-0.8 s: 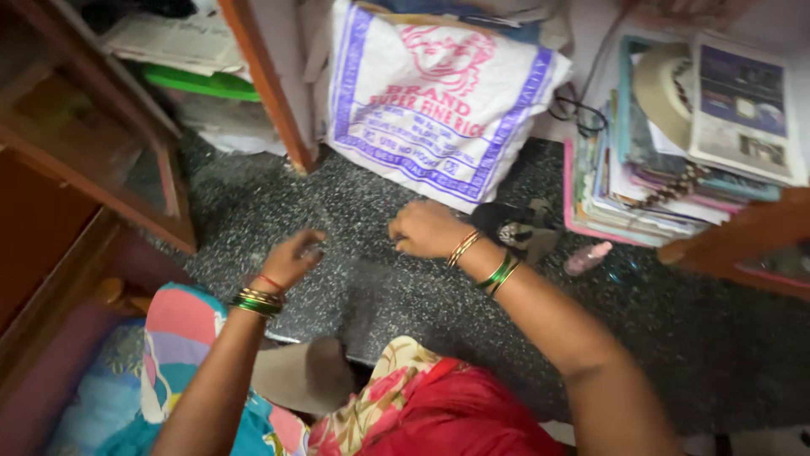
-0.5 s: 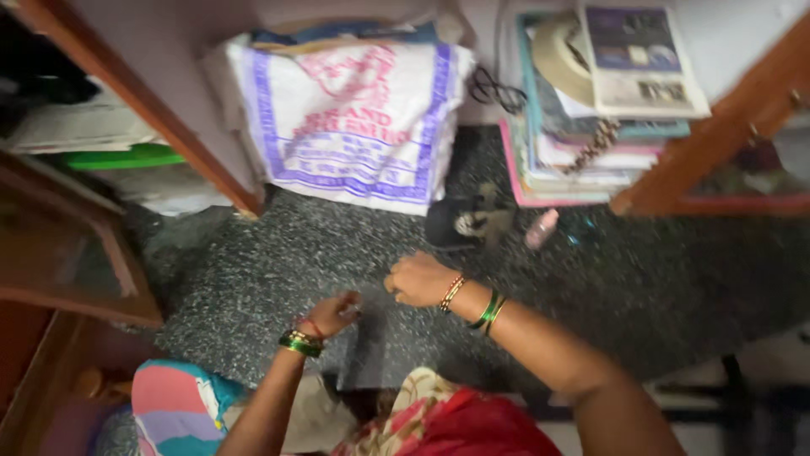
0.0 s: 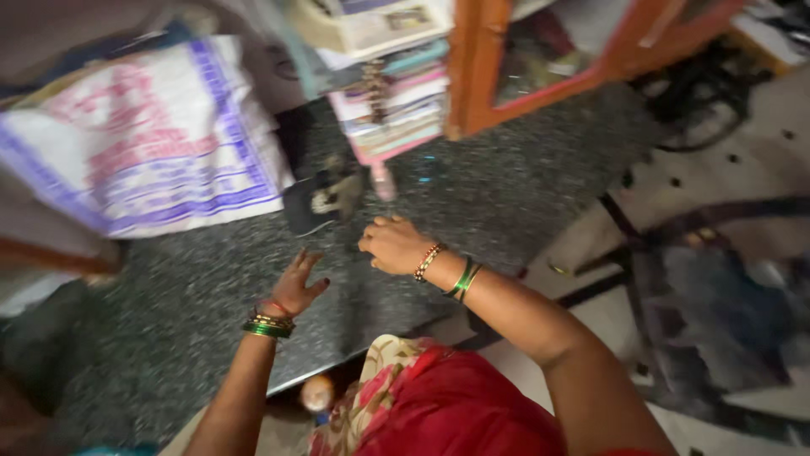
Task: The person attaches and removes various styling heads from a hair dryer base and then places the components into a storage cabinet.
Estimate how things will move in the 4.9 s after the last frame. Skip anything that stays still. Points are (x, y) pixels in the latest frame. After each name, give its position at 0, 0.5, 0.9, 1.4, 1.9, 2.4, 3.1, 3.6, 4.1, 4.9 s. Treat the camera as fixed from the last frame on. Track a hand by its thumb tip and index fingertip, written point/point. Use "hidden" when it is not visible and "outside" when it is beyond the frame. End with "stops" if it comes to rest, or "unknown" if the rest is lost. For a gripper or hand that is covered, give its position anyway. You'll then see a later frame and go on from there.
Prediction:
left hand: (329, 283)/(322, 255) (582, 158)/(566, 128) (688, 219)/(681, 191) outside outside outside outside outside outside outside
right hand: (377, 264)/(368, 251) (615, 167)/(619, 157) (719, 254)/(718, 252) outside outside outside outside outside outside outside

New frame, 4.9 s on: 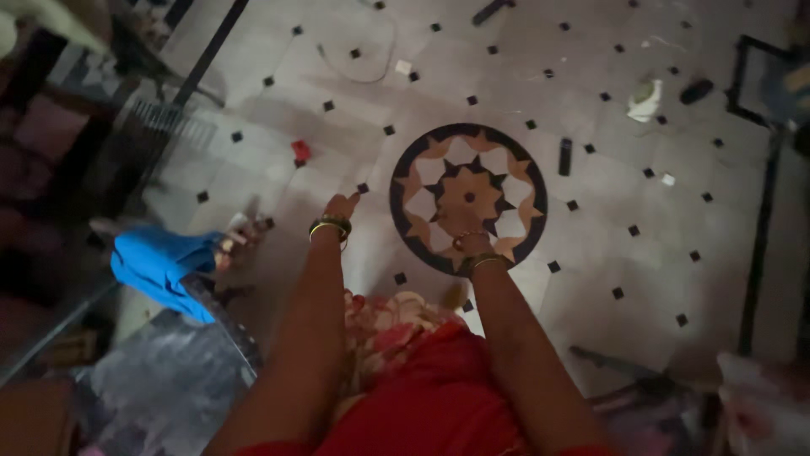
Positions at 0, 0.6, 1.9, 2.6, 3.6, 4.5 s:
white charger adapter: (402, 67) (402, 67) (402, 67) (402, 67) (402, 67) (433, 84)
left hand: (361, 192)/(348, 203) (380, 138)/(366, 151) (385, 40)/(374, 39) outside/(392, 10) (410, 7)/(402, 10) (399, 40)/(394, 43)
right hand: (442, 215)/(449, 217) (469, 134)/(476, 133) outside outside outside (419, 18)/(419, 12)

